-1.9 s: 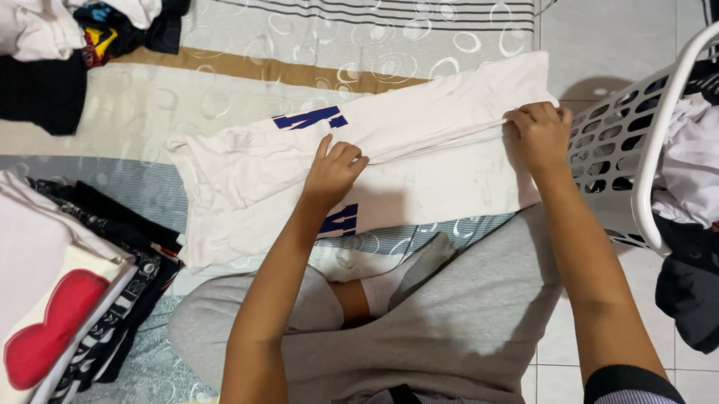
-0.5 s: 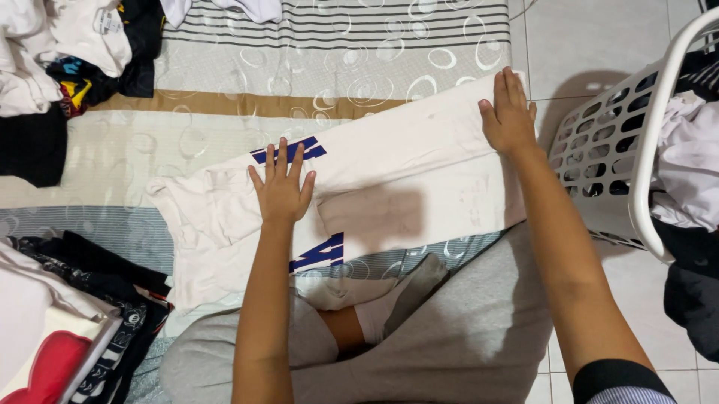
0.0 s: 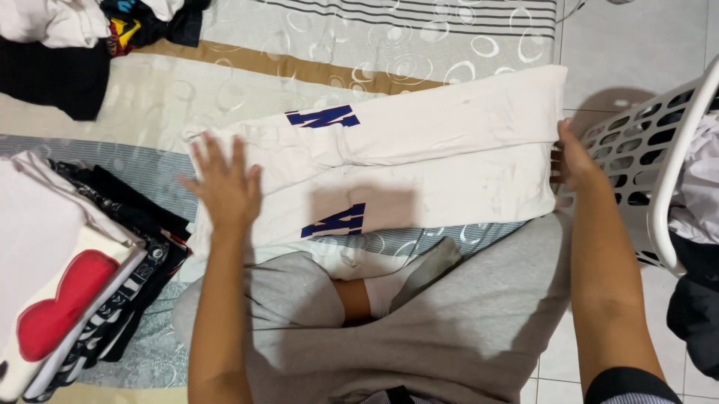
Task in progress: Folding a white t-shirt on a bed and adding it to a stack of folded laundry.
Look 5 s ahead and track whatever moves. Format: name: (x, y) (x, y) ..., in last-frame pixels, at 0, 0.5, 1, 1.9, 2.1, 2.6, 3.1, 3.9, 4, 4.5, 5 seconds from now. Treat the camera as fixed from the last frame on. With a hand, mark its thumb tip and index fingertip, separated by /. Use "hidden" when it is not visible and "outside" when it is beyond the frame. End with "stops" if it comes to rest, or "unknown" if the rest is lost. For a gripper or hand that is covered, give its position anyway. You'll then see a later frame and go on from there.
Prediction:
white t-shirt with blue lettering: (376, 166) (374, 163) (377, 162) (323, 169) (314, 176) (324, 175) (324, 170) (324, 180) stops
left hand: (256, 163)/(233, 131) (200, 185)/(177, 171) (220, 187)/(199, 173) (225, 186)/(201, 174) (224, 189)/(200, 177) (368, 208)/(347, 196) (355, 174)/(330, 163) (360, 151)/(344, 127) (383, 146)/(372, 119) (374, 142)/(346, 115) (358, 211)/(330, 181)
right hand: (565, 115)/(542, 138) (553, 124)/(558, 133) (551, 128)/(553, 135) (350, 160)/(356, 145) (345, 191)/(347, 161) (443, 184)/(457, 164) (442, 186)/(452, 170) (449, 185)/(466, 161) (431, 159)/(448, 131) (392, 131)/(415, 103) (368, 182)/(377, 150)

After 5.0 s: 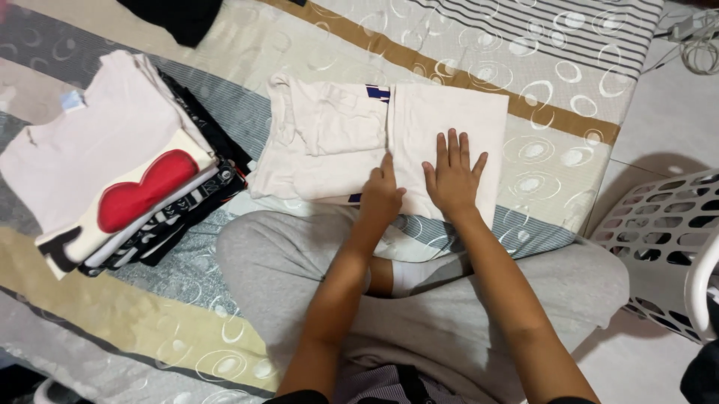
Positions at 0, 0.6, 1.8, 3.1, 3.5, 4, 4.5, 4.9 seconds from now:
white t-shirt with blue lettering: (382, 148) (379, 151) (379, 151) (385, 151) (419, 154) (444, 154) (446, 157) (437, 156)
left hand: (404, 189)/(387, 154) (432, 168)/(425, 134) (421, 127)/(404, 97) (297, 147)/(276, 124) (366, 131)/(352, 92) (405, 173)/(392, 142) (395, 207)/(389, 156) (395, 210)/(396, 160)
right hand: (424, 162)/(440, 135) (436, 181)/(456, 153) (458, 128)/(483, 110) (311, 161)/(322, 130) (398, 124)/(356, 115) (503, 145)/(454, 131) (541, 171)/(499, 157) (473, 183)/(496, 164)

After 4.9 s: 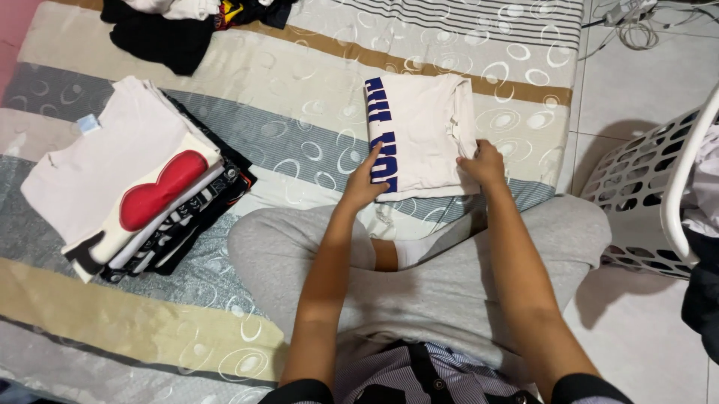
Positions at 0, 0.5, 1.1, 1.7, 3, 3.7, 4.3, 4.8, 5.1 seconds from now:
white t-shirt with blue lettering: (420, 137) (412, 156) (413, 154) (412, 157) (408, 159) (415, 159) (415, 152) (420, 157) (424, 155)
left hand: (390, 188)/(383, 142) (395, 191)/(394, 176) (357, 162)/(356, 162) (362, 205)/(356, 183) (352, 142)/(349, 144) (355, 126)/(351, 122) (367, 129)/(353, 120) (364, 127)/(355, 123) (361, 129)/(353, 128)
right hand: (457, 160)/(474, 142) (461, 124)/(474, 104) (465, 164)/(473, 164) (464, 199)/(469, 193) (459, 138)/(462, 140) (463, 132)/(470, 133) (364, 105)/(362, 103) (367, 112)/(368, 108) (368, 110)/(368, 106)

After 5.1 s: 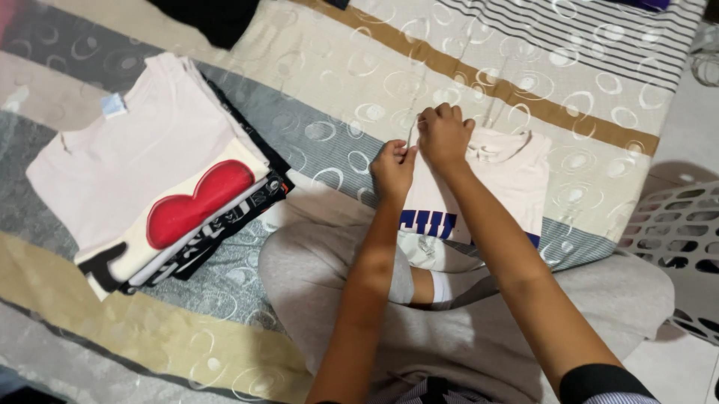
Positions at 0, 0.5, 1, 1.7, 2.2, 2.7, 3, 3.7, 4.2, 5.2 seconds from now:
left hand: (414, 148)/(404, 145) (457, 169)/(442, 136) (475, 173)/(472, 141) (474, 165)/(472, 144) (472, 169)/(476, 152) (469, 169)/(470, 155) (465, 168)/(473, 153) (466, 164)/(466, 135) (466, 163)/(454, 131) (458, 192)/(435, 162)
right hand: (424, 126)/(424, 122) (494, 175)/(509, 154) (490, 173)/(506, 145) (481, 165)/(492, 145) (480, 168)/(484, 153) (480, 168)/(485, 155) (479, 168)/(488, 153) (479, 166)/(488, 148) (479, 164)/(488, 142) (461, 200)/(485, 172)

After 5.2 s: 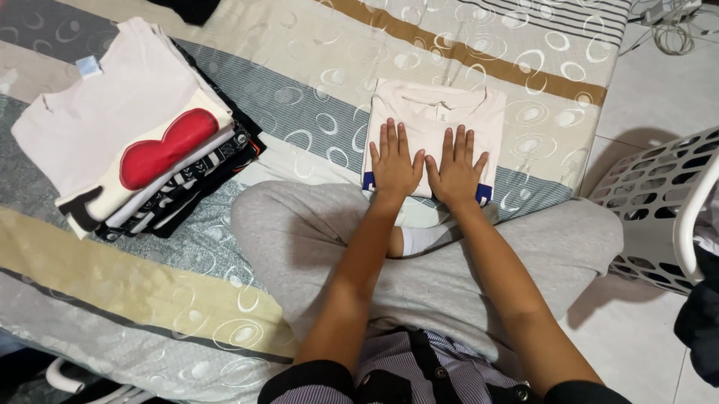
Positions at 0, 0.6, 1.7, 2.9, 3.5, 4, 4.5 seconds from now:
left hand: (424, 151)/(402, 124) (408, 148)/(384, 125) (427, 165)/(421, 138) (365, 155)/(363, 147) (373, 157)/(362, 159) (373, 197)/(364, 178) (363, 193)/(359, 183)
right hand: (425, 157)/(448, 129) (440, 153)/(466, 130) (431, 166)/(449, 137) (531, 140)/(530, 152) (448, 186)/(447, 197) (475, 198)/(489, 201) (483, 200)/(493, 201)

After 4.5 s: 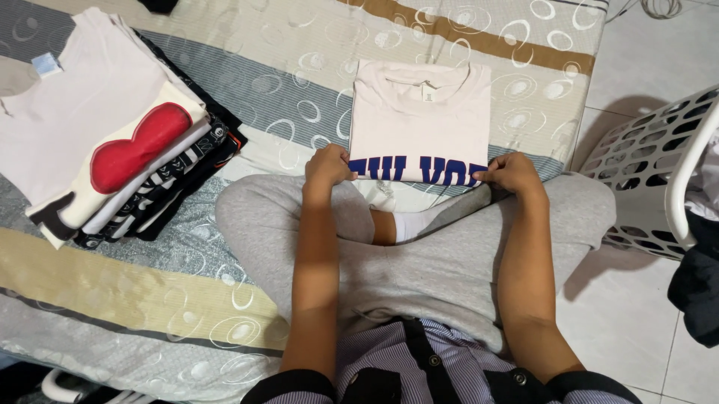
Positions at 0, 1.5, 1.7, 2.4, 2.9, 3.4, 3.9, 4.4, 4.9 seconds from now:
left hand: (354, 178)/(349, 168) (404, 136)/(379, 113) (404, 135)/(378, 111) (424, 78)/(412, 44) (414, 89)/(406, 63) (410, 110)/(405, 74) (403, 136)/(392, 109) (365, 108)/(358, 109) (378, 111)/(362, 108)
right hand: (476, 177)/(487, 178) (437, 139)/(464, 115) (435, 138)/(464, 114) (433, 71)/(460, 37) (432, 79)/(452, 63) (411, 134)/(424, 102) (441, 131)/(458, 106) (460, 113)/(479, 106) (466, 118)/(479, 106)

